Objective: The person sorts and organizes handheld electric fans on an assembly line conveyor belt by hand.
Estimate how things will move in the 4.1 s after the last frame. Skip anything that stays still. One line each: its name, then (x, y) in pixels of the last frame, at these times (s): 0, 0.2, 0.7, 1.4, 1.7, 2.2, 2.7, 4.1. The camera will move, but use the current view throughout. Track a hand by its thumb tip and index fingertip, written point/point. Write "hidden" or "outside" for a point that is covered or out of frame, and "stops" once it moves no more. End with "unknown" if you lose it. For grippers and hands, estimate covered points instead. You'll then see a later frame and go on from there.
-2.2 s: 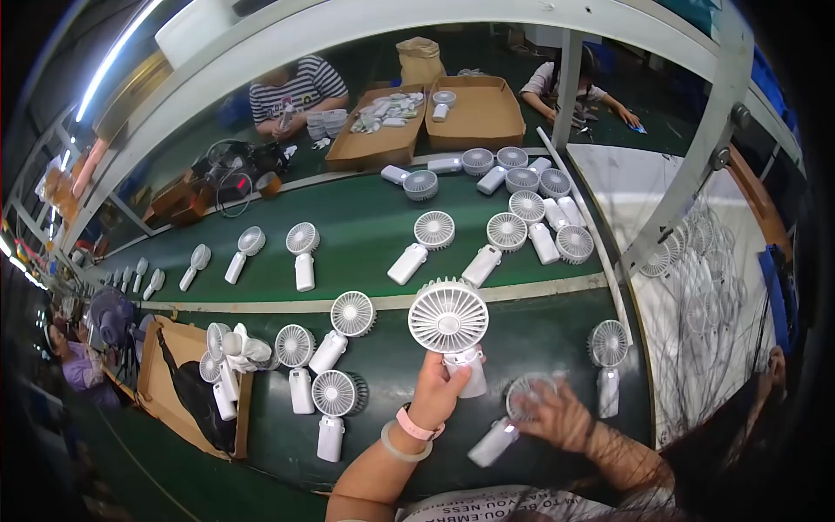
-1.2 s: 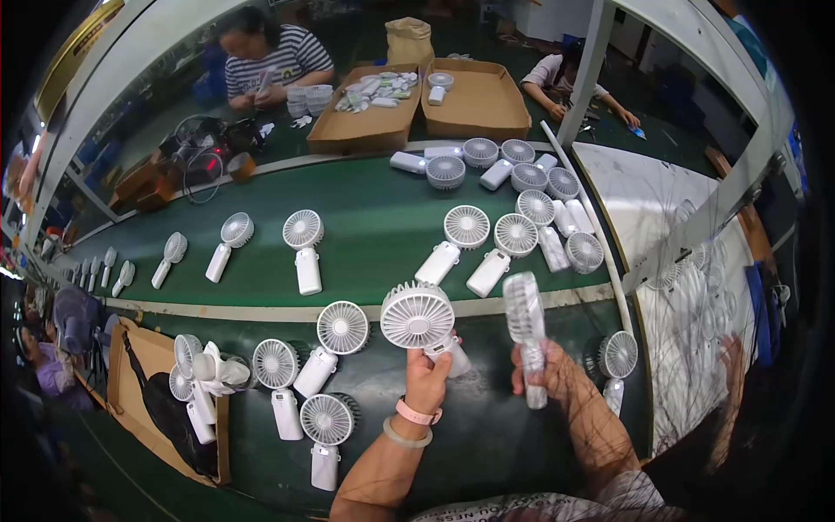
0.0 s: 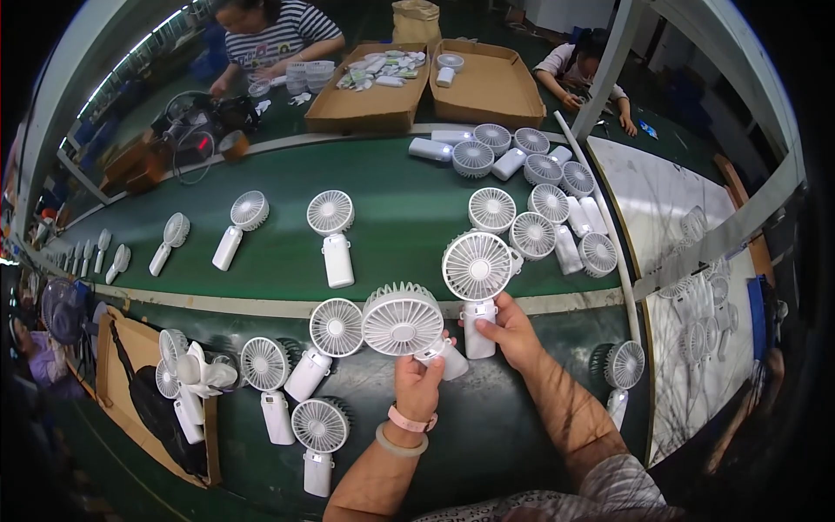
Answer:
white handheld fan: (414, 333) (417, 333) (396, 324) (407, 330) (405, 318) (389, 330) (389, 330) (648, 401)
white handheld fan: (478, 290) (477, 291) (469, 296) (469, 297) (428, 299) (414, 307) (423, 311) (640, 378)
white handheld fan: (488, 221) (488, 221) (488, 221) (488, 221) (488, 221) (447, 216) (496, 300) (705, 395)
left hand: (441, 358)/(428, 330) (441, 356)/(427, 328) (447, 365)/(434, 343) (453, 379)/(433, 319) (450, 366)/(432, 324) (438, 380)/(417, 325) (419, 386)/(430, 328) (604, 441)/(620, 395)
right hand: (476, 323)/(476, 293) (477, 323)/(474, 295) (470, 329)/(469, 301) (470, 327)/(467, 302) (457, 290)/(458, 289) (460, 251)/(473, 212) (483, 327)/(483, 293) (617, 428)/(590, 375)

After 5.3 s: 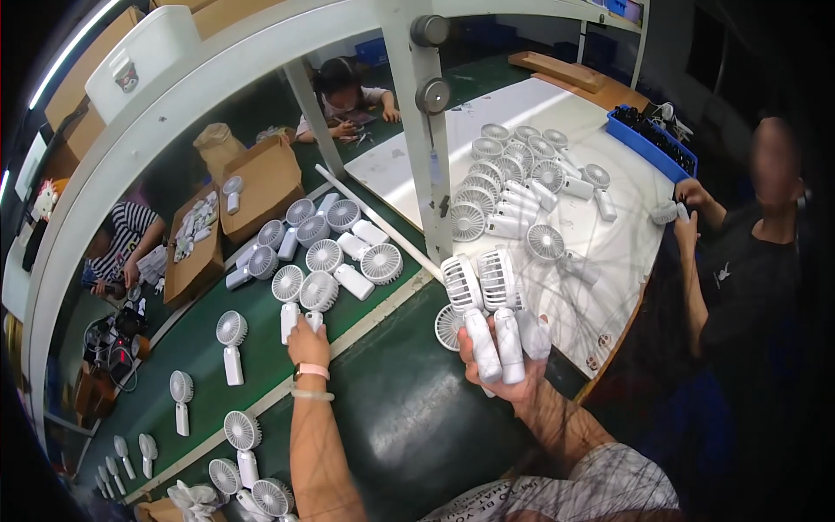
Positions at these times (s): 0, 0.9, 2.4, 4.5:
white handheld fan: (504, 311) (520, 216) hidden hidden
white handheld fan: (316, 305) (325, 366) (289, 395) (303, 357)
white handheld fan: (232, 346) (232, 346) (295, 302) (270, 449)
left hand: (322, 332)/(304, 319) (317, 395)/(334, 370) (306, 405)/(291, 390) (323, 374)/(307, 367)
right hand: (542, 316)/(498, 320) (523, 205)/(509, 208) (292, 327)/(286, 308) (274, 464)/(273, 454)

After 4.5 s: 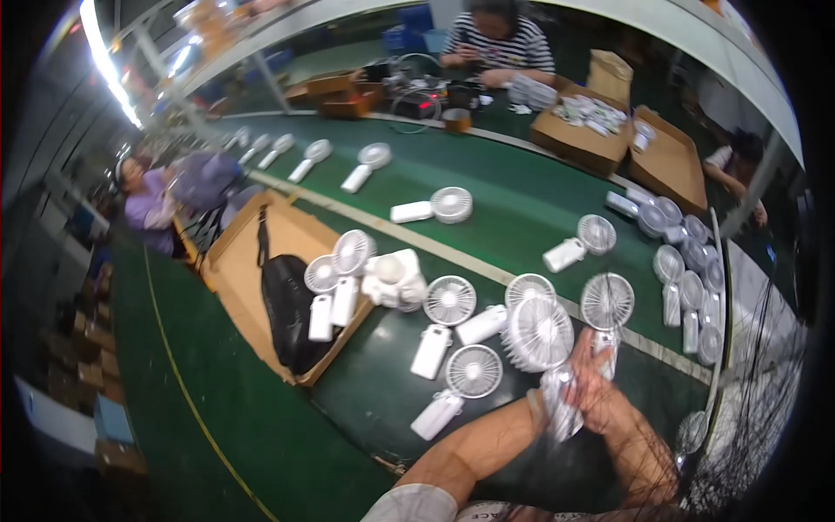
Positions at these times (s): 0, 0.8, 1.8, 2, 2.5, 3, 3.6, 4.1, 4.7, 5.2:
white handheld fan: (605, 321) (580, 319) (580, 331) (581, 330) (571, 325) (572, 324) (579, 320) (573, 323) (578, 325) (580, 325)
white handheld fan: (548, 359) (338, 324) stops
white handheld fan: (671, 283) (671, 283) (640, 321) (636, 326) (633, 327) (628, 329) (600, 314) (597, 313) (603, 318) (604, 319)
white handheld fan: (582, 244) (582, 244) (582, 244) (582, 244) (582, 244) (582, 244) (667, 275) (680, 294) (661, 308) (659, 311)
left hand: (608, 351)/(603, 332) (589, 343)/(587, 324) (578, 363)/(578, 336) (578, 363)/(577, 335) (582, 373)/(579, 357) (583, 374)/(581, 344) (581, 370)/(584, 340) (572, 372)/(579, 342) (575, 377)/(584, 342) (579, 376)/(586, 342)
right hand: (566, 385)/(551, 368) (415, 405)/(402, 374) (623, 347)/(627, 330) (618, 352)/(621, 336) (613, 355)/(618, 334) (609, 354)/(613, 335) (616, 308)/(629, 287) (658, 337)/(634, 323) (622, 346)/(625, 328) (618, 349)/(623, 331)

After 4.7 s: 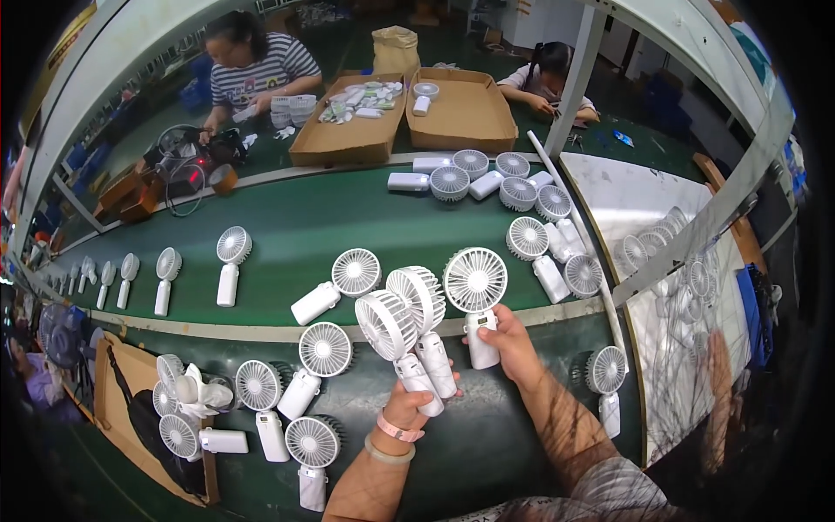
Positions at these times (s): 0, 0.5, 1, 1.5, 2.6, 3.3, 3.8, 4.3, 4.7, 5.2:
white handheld fan: (399, 348) (401, 348) (397, 349) (407, 358) (656, 387) (681, 340) (681, 340) (681, 340) hidden hidden
white handheld fan: (478, 303) (478, 305) (478, 305) (423, 298) hidden hidden hidden hidden hidden hidden
white handheld fan: (338, 286) (338, 286) (338, 286) (338, 286) (475, 290) (529, 376) (488, 352) (447, 333) (446, 328) (441, 329)
white handheld fan: (608, 389) (608, 389) (608, 389) (608, 389) (608, 389) (607, 386) (593, 385) (505, 285) (491, 296) (498, 306)
left hand: (431, 396)/(431, 348) (435, 394)/(433, 348) (439, 393)/(429, 345) (468, 400)/(445, 345) (432, 311)/(442, 305) (496, 394)/(486, 357) (475, 370)/(464, 339) (454, 364)/(442, 337) (453, 370)/(443, 345) (452, 369)/(439, 344)
right hand: (480, 331)/(477, 307) (478, 335)/(477, 311) (476, 336)/(478, 309) (446, 380)/(458, 323) (636, 406)/(657, 372) (606, 416)/(618, 397) (598, 433)/(579, 398) (533, 309)/(493, 295) (526, 305)/(478, 314) (504, 334)/(487, 315)

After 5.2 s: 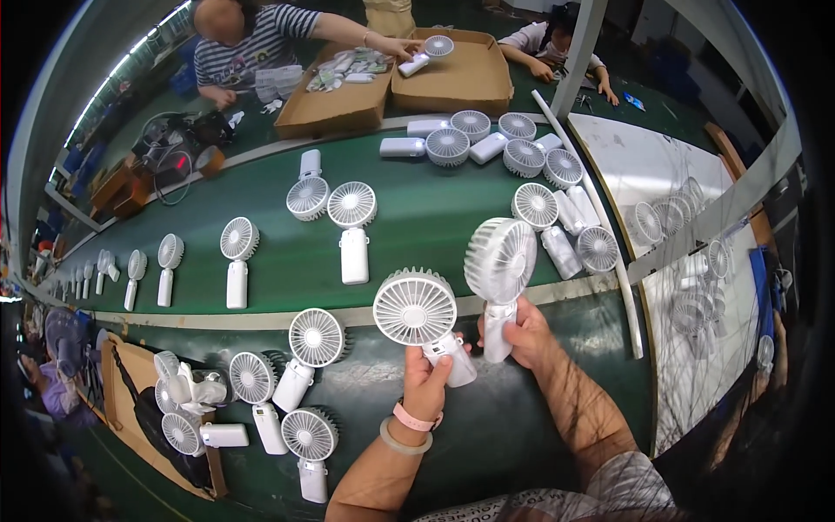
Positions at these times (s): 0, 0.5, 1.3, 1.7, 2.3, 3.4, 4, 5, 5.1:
white handheld fan: (425, 328) (403, 340) (396, 345) (397, 327) (379, 329) (388, 335) (403, 345) (479, 470) (485, 472)
white handheld fan: (500, 286) (487, 286) (481, 285) (416, 299) (406, 298) (410, 301) (427, 308) (488, 398) (490, 403)
white handheld fan: (354, 230) (354, 230) (354, 230) (354, 230) (469, 273) (476, 288) (465, 293) (574, 401) (578, 403)
left hand: (449, 356)/(436, 327) (456, 365)/(437, 338) (455, 369)/(437, 331) (441, 367)/(426, 320) (425, 370)/(413, 318) (434, 377)/(419, 319) (455, 385)/(436, 315) (502, 479)/(517, 403) (506, 480)/(520, 406)
right hand: (507, 318)/(489, 294) (489, 319)/(486, 287) (483, 317)/(481, 291) (438, 277)/(443, 249) (521, 295)/(472, 296) (476, 321)/(472, 291) (466, 325)/(460, 296) (541, 406)/(542, 370) (545, 410)/(547, 373)

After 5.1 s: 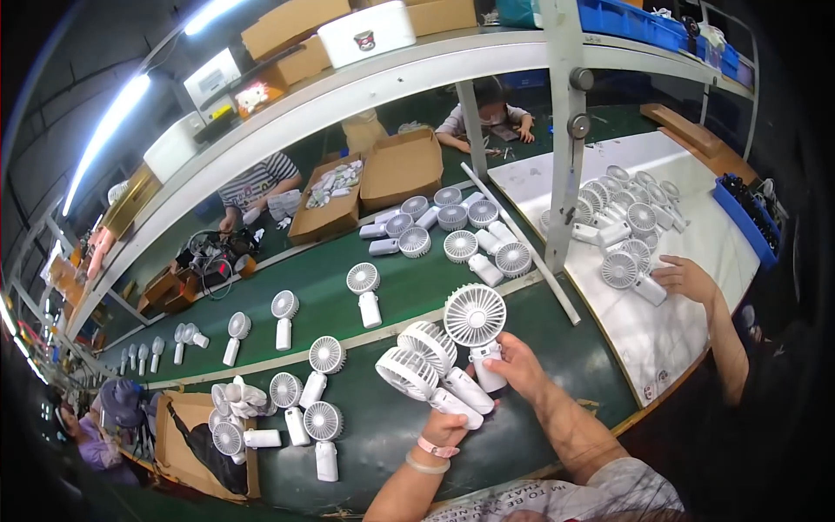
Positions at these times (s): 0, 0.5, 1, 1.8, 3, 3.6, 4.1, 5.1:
white handheld fan: (427, 386) (460, 387) (557, 353) (606, 326) hidden hidden hidden hidden
white handheld fan: (444, 365) (476, 360) (538, 328) (583, 324) hidden hidden hidden hidden
white handheld fan: (480, 334) (513, 330) (531, 305) (566, 297) (483, 387) (461, 407) (495, 450) (647, 214)
white handheld fan: (367, 294) (367, 294) (367, 294) (393, 288) (424, 323) (424, 323) (424, 323) (426, 312)
left hand: (467, 417)/(471, 368) (507, 414)/(498, 365) (554, 412)/(547, 365) (407, 299)/(397, 291) (511, 412)/(513, 377) (465, 433)/(461, 411) (498, 473)/(488, 456) (416, 337)/(438, 327)
right hand: (485, 363)/(481, 339) (510, 362)/(506, 336) (555, 381)/(529, 356) (609, 323)/(561, 328) (535, 386)/(530, 358) (478, 432)/(467, 408) (511, 469)/(506, 451) (672, 211)/(658, 213)

